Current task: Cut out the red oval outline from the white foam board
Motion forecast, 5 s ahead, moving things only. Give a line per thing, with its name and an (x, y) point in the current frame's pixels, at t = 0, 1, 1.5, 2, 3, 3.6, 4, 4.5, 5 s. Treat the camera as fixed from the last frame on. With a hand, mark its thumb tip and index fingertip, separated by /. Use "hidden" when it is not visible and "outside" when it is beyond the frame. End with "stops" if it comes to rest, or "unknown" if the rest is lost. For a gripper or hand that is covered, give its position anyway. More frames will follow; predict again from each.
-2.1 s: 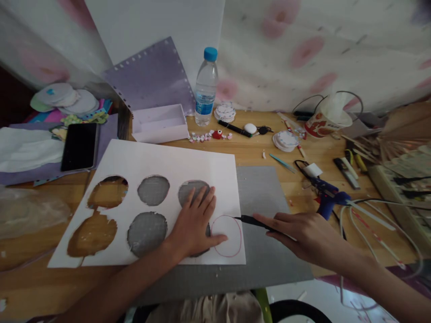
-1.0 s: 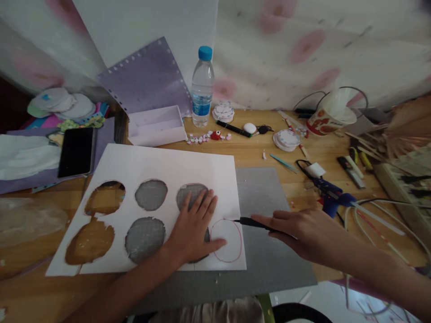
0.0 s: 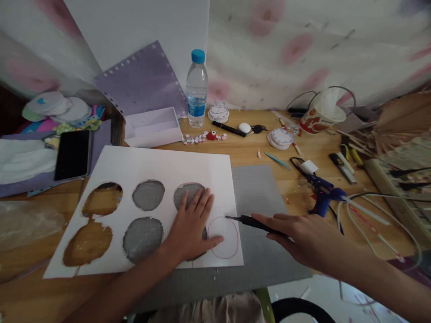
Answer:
white foam board with oval holes: (154, 209) (150, 205) (151, 205) (152, 204) hidden (154, 203) (154, 201) (154, 200) hidden
black utility knife: (267, 229) (271, 211) (282, 217) (273, 233) (272, 233) (272, 237) (274, 246) (274, 229) (273, 237)
right hand: (273, 230)/(252, 217) (242, 210)/(230, 207) (252, 211)/(243, 207) (247, 217)/(246, 213) (246, 216)/(243, 213) (246, 218)/(241, 214) (247, 225)/(243, 220) (249, 212)/(247, 211) (248, 217)/(246, 212)

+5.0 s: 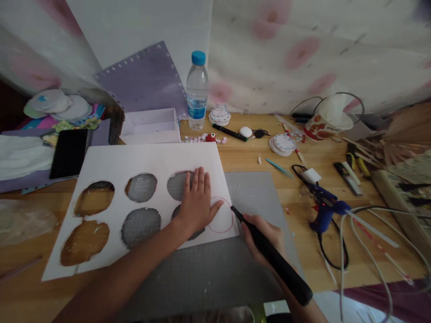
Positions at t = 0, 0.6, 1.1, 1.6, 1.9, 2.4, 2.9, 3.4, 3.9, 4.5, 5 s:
black utility knife: (269, 251) (266, 260) (260, 272) (262, 275) (257, 278) (286, 286) (289, 258) (277, 252) (270, 235) (263, 223) (265, 216)
right hand: (244, 227)/(241, 222) (244, 229)/(243, 227) (241, 238)/(240, 232) (241, 240)/(243, 238) (240, 244)/(241, 241) (261, 258)/(265, 254) (255, 242)/(255, 238) (246, 248)/(251, 245) (240, 245)/(239, 239) (242, 238)/(240, 236) (245, 231)/(244, 230)

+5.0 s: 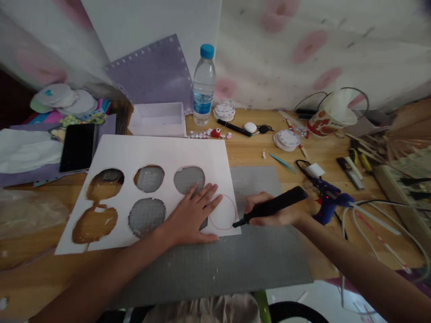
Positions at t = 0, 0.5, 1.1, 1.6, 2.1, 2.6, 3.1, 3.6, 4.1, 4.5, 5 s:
black utility knife: (272, 206) (282, 244) (248, 265) (240, 267) (237, 266) (240, 270) (250, 274) (247, 266) (245, 258) (229, 259) (228, 261)
left hand: (219, 240)/(223, 197) (220, 241)/(216, 190) (219, 241)/(215, 187) (218, 242)/(214, 185) (218, 240)/(213, 186) (219, 242)/(213, 186) (218, 242)/(214, 185) (220, 245)/(214, 185) (217, 237)/(211, 184) (213, 230)/(211, 184) (212, 227)/(210, 185)
right hand: (252, 221)/(251, 220) (246, 230)/(245, 223) (222, 233)/(224, 233) (220, 233)/(217, 237) (221, 237)/(220, 247) (225, 245)/(220, 249) (230, 244)/(229, 254) unknown

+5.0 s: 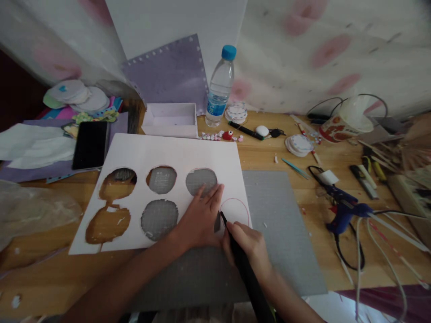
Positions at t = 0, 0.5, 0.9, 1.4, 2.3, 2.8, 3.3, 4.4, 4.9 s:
white foam board with oval holes: (166, 196) (166, 196) (163, 200) (166, 202) (213, 194) (257, 249) (251, 262) (245, 224) (245, 220)
black utility knife: (245, 268) (276, 279) (313, 250) (307, 247) (372, 289) (400, 278) outside (238, 177) (236, 176)
left hand: (225, 231)/(225, 188) (233, 249)/(226, 188) (232, 247)/(236, 208) (225, 218)/(214, 203) outside/(200, 321) (198, 241)/(182, 234) (216, 241)/(222, 208) (212, 214)/(209, 192) (212, 215)/(210, 192)
right hand: (229, 234)/(225, 238) (247, 246)/(247, 247) (279, 220)/(284, 216) (292, 226)/(291, 215) (356, 262)/(351, 241) unknown

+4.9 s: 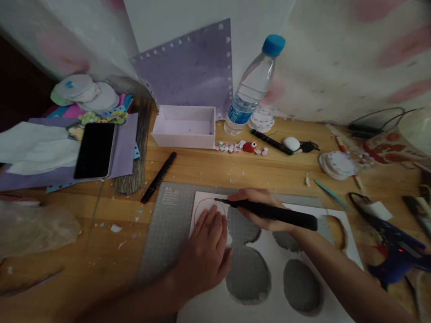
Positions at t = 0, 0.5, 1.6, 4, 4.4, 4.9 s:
white foam board with oval holes: (276, 272) (276, 278) (279, 279) outside outside outside
black utility knife: (268, 211) (275, 230) (285, 238) hidden (350, 316) outside
left hand: (229, 250)/(228, 221) (228, 248)/(229, 221) (229, 249)/(228, 220) (213, 228)/(209, 217) (214, 227)/(209, 219) (215, 231)/(210, 221)
right hand: (243, 209)/(228, 203) (244, 215)/(227, 208) (249, 220)/(237, 213) unknown

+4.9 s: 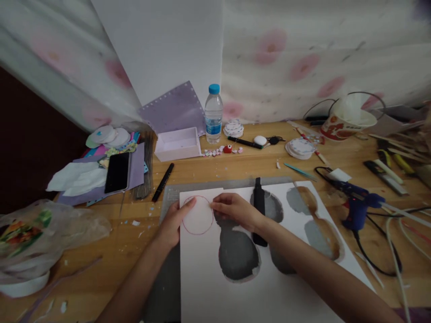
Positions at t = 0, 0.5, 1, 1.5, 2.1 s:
white foam board with oval holes: (265, 257) (265, 248) (266, 251) (268, 253) (273, 257)
left hand: (199, 200)/(200, 200) (199, 199)/(201, 200) (202, 203)/(202, 201) (207, 212)/(205, 210) (208, 215)/(206, 214)
right hand: (209, 204)/(211, 207) (207, 201)/(213, 204) (216, 201)/(220, 208) (196, 196)/(200, 202) (201, 198)/(200, 205)

